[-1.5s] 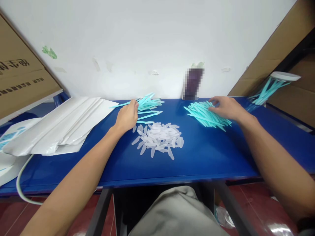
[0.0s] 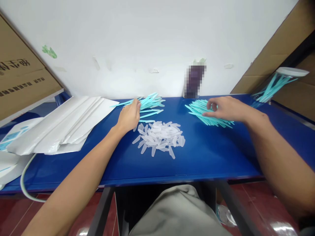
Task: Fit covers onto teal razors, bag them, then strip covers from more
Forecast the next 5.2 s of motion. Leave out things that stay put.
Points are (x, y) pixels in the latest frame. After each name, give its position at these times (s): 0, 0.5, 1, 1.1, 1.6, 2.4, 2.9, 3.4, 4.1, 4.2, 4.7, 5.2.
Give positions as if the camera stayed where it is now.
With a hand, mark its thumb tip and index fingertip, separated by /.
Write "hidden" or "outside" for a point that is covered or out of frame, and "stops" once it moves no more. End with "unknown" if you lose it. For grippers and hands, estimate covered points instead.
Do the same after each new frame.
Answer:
bunch of teal razors: (147, 100) (149, 100) (165, 100) (178, 107) (188, 108) (176, 124) (176, 119) (175, 115) (213, 96) (212, 95) (213, 97) hidden
left hand: (139, 105)/(140, 108) (142, 105)/(142, 108) (157, 104)/(155, 115) (165, 111)/(163, 121) (173, 115)/(172, 122) (163, 115)/(157, 128) (152, 100)/(149, 118) (165, 122)/(152, 121) (154, 116)/(149, 119) (157, 120)/(153, 120) (139, 112)/(140, 114) (134, 118)/(137, 117)
right hand: (204, 115)/(208, 110) (200, 111)/(202, 110) (183, 108)/(171, 102) (188, 105)/(173, 97) (185, 111)/(167, 102) (174, 129)/(181, 143) (177, 122)/(177, 134) (177, 120)/(179, 126) (213, 98)/(213, 103) (213, 99)/(213, 103) (214, 97)/(216, 102) (214, 102)/(217, 103)

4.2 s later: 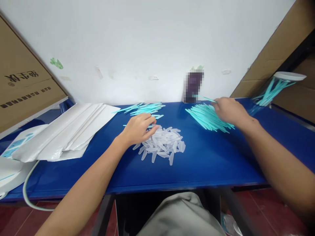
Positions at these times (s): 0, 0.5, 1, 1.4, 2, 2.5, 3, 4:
bunch of teal razors: hidden (142, 126) (142, 126) (143, 125) (145, 117) (145, 115) (147, 105) (165, 124)
left hand: (157, 126)/(153, 126) (140, 118)/(141, 119) (135, 123)/(138, 123) (138, 126)/(136, 126) (138, 123)/(137, 123) (140, 122)/(139, 122) (140, 113)/(142, 109) (169, 121)/(165, 131)
right hand: (212, 104)/(213, 107) (213, 102)/(216, 107) (214, 106)/(217, 108) (219, 113)/(214, 112) (214, 111)/(212, 110) (213, 112)/(209, 108) (212, 105)/(211, 103) (176, 132)/(165, 123)

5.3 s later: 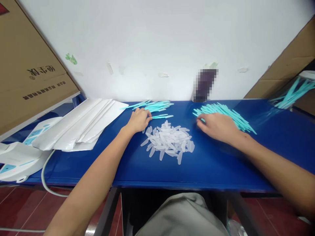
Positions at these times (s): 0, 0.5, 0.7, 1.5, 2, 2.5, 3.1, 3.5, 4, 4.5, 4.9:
bunch of teal razors: (158, 117) (158, 112) (175, 102) (184, 125) (181, 128) (203, 111) (199, 114) hidden hidden hidden hidden
left hand: (151, 117)/(150, 117) (152, 115)/(149, 118) (167, 112)/(165, 114) (185, 125)/(171, 129) (184, 122)/(167, 133) (170, 127)/(156, 127) (152, 113)/(153, 111) (148, 114)/(150, 112) (149, 117)/(151, 114) (150, 120)/(149, 118) (146, 120)/(145, 121)
right hand: (199, 121)/(200, 121) (190, 124)/(185, 125) (186, 124)/(179, 118) (189, 129)/(186, 132) (187, 130)/(180, 128) (206, 113)/(204, 111) (205, 116)/(202, 113) (194, 121)/(190, 112) (190, 123)/(186, 116) (189, 125)/(188, 128) (189, 125)/(187, 128)

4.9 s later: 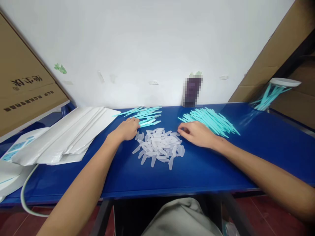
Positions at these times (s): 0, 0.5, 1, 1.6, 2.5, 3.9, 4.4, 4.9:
bunch of teal razors: (148, 123) (149, 118) (189, 113) (183, 122) (183, 128) (180, 120) (176, 125) (197, 113)
left hand: (139, 126)/(138, 127) (139, 124)/(138, 127) (182, 128)/(180, 133) (165, 111)/(160, 124) (175, 123)/(175, 130) (161, 122)/(149, 131) (171, 131)/(164, 130) (161, 121)/(156, 127)
right hand: (180, 130)/(179, 133) (181, 128)/(180, 130) (184, 130)/(176, 132) (181, 128)/(176, 133) (177, 132)/(183, 141) (182, 123)/(182, 127) (182, 128)/(184, 128) (200, 117)/(200, 115)

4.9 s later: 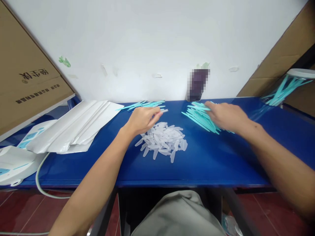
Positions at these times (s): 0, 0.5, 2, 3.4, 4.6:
bunch of teal razors: hidden hidden (152, 111) (199, 106) (176, 123)
left hand: (163, 115)/(158, 120) (170, 123)/(160, 127) (148, 113)/(146, 110) (173, 118)/(168, 126) (173, 112)/(164, 126)
right hand: (204, 112)/(204, 110) (198, 112)/(199, 109) (183, 123)/(182, 124) (191, 112)/(187, 117) (176, 128)/(181, 128)

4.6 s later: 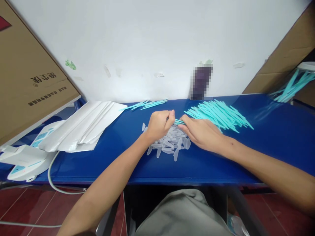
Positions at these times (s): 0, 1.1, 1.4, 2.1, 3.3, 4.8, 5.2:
bunch of teal razors: (179, 122) (201, 107) (202, 110) hidden hidden hidden hidden
bunch of teal razors: hidden hidden hidden hidden (160, 110) (154, 115) (155, 115)
left hand: (176, 111)/(167, 125) (166, 114)/(159, 124) (165, 116)/(163, 119) (146, 111)/(149, 104) (156, 112)/(155, 113) (149, 110)/(146, 108) (152, 117)/(150, 116)
right hand: (179, 127)/(184, 127) (205, 110)/(205, 114) (207, 112)/(208, 115) (201, 119)/(201, 121) (187, 124)/(187, 125) (185, 126)/(183, 127) (185, 127)/(183, 127)

